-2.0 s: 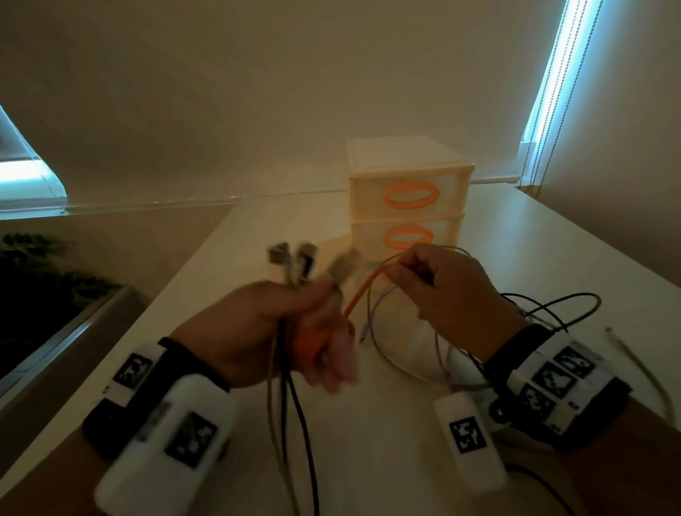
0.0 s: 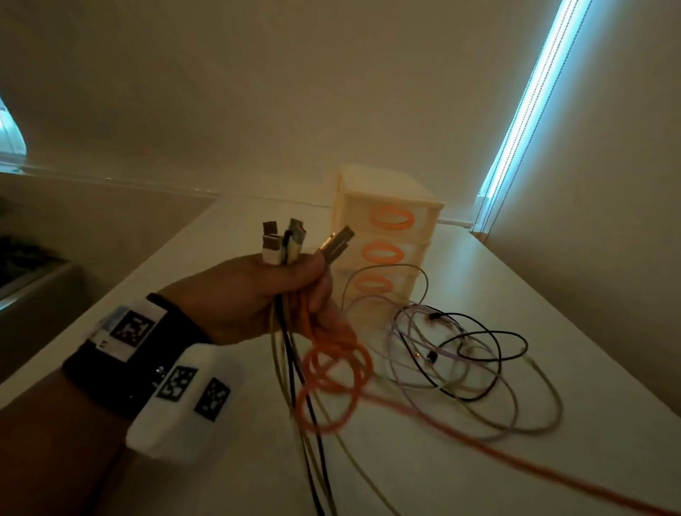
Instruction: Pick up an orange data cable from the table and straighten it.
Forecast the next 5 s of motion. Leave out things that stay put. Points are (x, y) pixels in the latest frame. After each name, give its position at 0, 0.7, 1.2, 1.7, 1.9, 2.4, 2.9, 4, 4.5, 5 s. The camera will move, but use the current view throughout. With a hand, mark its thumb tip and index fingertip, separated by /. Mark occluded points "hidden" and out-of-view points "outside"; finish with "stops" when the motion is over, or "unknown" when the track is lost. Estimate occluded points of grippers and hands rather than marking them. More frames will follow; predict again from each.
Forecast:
orange data cable: hidden hidden (366, 364) hidden hidden hidden (329, 379) (366, 417) hidden hidden
bundle of black and white cables: hidden hidden (293, 338) hidden hidden hidden (306, 354) (304, 307) hidden hidden

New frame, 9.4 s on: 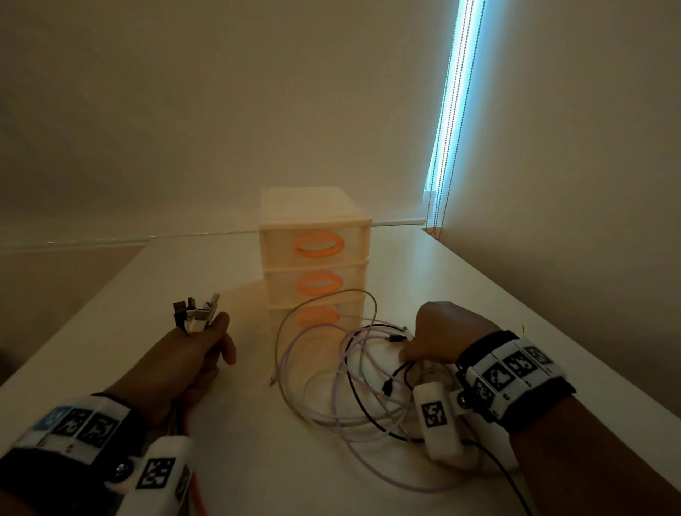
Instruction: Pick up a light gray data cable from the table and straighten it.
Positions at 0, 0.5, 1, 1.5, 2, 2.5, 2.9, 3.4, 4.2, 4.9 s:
orange data cable: (196, 492) (201, 484) (197, 470) (186, 421) (229, 448) (232, 452) (230, 443) (115, 435) (210, 418) (196, 433)
light gray data cable: (306, 419) (306, 419) (460, 267) (339, 443) (367, 331) (241, 335) (256, 328) (245, 330) (246, 349) (239, 347)
bundle of black and white cables: (177, 415) (179, 411) (184, 317) (161, 309) (211, 414) (210, 413) (201, 412) (116, 394) (195, 383) (175, 392)
black data cable: (385, 385) (385, 385) (443, 339) (333, 382) (398, 341) stops
light purple data cable: (356, 396) (356, 396) (420, 376) (295, 412) (290, 407) stops
left hand: (225, 314)/(231, 356) (217, 313)/(227, 355) (212, 312)/(224, 356) (196, 294)/(226, 336) (235, 307)/(256, 325) (215, 292)/(244, 313) (186, 291)/(220, 309) (94, 265)/(99, 286) (188, 280)/(192, 311) (159, 272)/(162, 296)
right hand: (403, 354)/(429, 346) (409, 339)/(426, 340) (443, 116)/(439, 127) (293, 170)/(299, 181) (246, 322)/(258, 311) (253, 345)/(251, 364) (296, 331)/(288, 351) (319, 328)/(312, 348) (284, 349)/(301, 370) (292, 352)/(305, 374)

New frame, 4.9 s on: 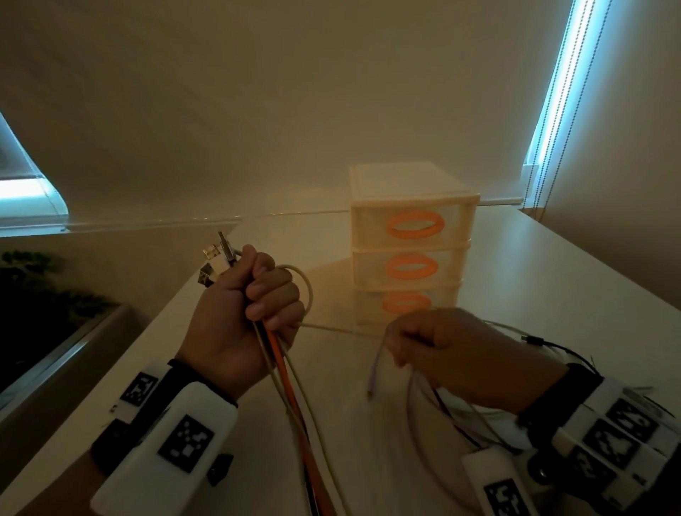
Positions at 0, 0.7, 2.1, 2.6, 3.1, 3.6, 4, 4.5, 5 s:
orange data cable: (296, 410) (314, 401) (315, 405) (302, 406) (291, 409) (281, 403) (243, 385) (248, 413) (261, 424)
light gray data cable: (335, 329) (350, 336) (333, 323) (327, 321) (327, 331) (323, 319) (305, 297) (303, 337) (316, 338)
bundle of black and white cables: (277, 367) (299, 369) (300, 372) (284, 366) (274, 361) (262, 359) (226, 341) (245, 356) (260, 366)
black data cable: (553, 351) (553, 351) (553, 351) (553, 351) (416, 361) (401, 408) (411, 374) (403, 405) (410, 413)
light purple data cable: (415, 415) (415, 415) (415, 415) (415, 415) (387, 344) (362, 374) (394, 324) (397, 376) (382, 408)
left hand: (261, 248)/(266, 272) (289, 259)/(300, 293) (276, 258)/(289, 285) (253, 250)/(261, 276) (244, 244)/(253, 273) (230, 229)/(232, 258) (173, 215)/(174, 239) (204, 226)/(209, 254) (238, 230)/(240, 262)
right hand: (389, 340)/(403, 365) (373, 342)/(382, 358) (369, 341)/(354, 343) (405, 372)/(400, 344) (466, 306)/(466, 305) (383, 346)/(375, 330) (403, 326)/(432, 319) (423, 330)/(399, 304) (372, 362)/(345, 348)

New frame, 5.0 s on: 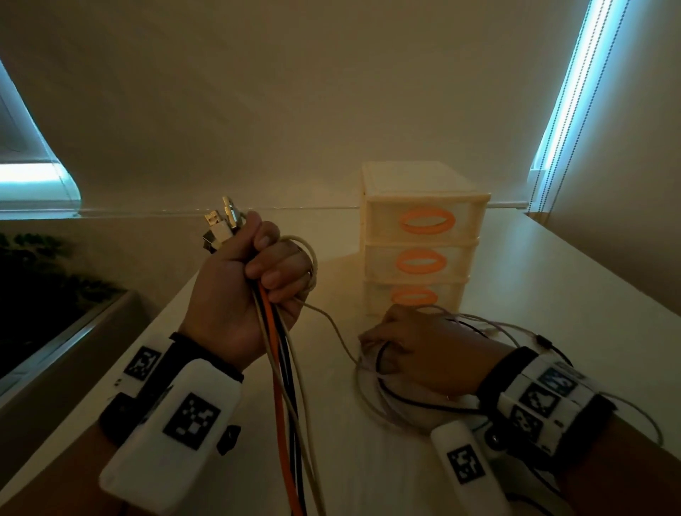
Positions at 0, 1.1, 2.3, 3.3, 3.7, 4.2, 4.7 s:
orange data cable: (279, 399) (242, 377) (306, 396) (333, 390) (314, 389) (334, 414) (338, 401)
light gray data cable: (332, 322) (326, 295) (332, 328) (351, 312) (347, 318) (381, 324) (348, 324)
bundle of black and white cables: (279, 346) (233, 334) (297, 353) (314, 354) (295, 351) (325, 377) (314, 358)
black data cable: (415, 399) (495, 387) (481, 404) stops
light purple data cable: (388, 394) (445, 333) (462, 326) stops
left hand: (261, 218)/(265, 247) (208, 234)/(213, 253) (280, 231)/(289, 263) (306, 240)/(315, 278) (282, 235)/(286, 263) (381, 306)/(356, 340) (304, 247)/(307, 278)
right hand: (381, 350)/(354, 336) (480, 275)/(473, 287) (481, 242)/(465, 224) (373, 335)/(375, 354) (390, 328)/(386, 344) (405, 290)/(412, 310) (381, 330)/(394, 352)

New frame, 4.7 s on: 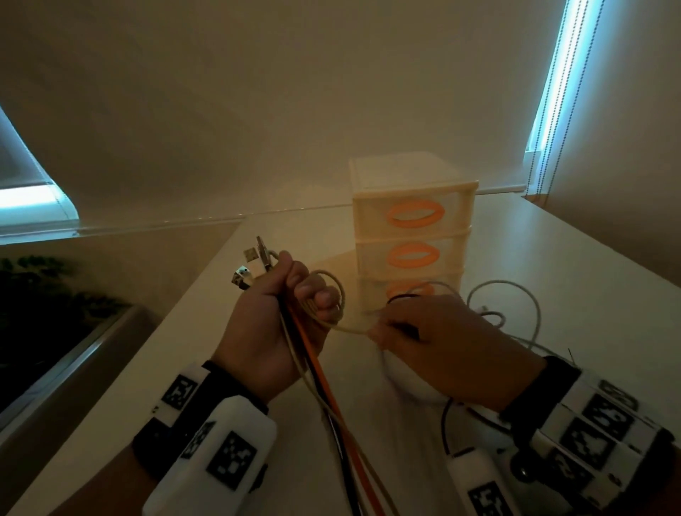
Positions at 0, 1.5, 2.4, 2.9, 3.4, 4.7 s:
orange data cable: (332, 404) hidden hidden (316, 403) hidden hidden
light gray data cable: (338, 326) hidden hidden (272, 242) hidden hidden

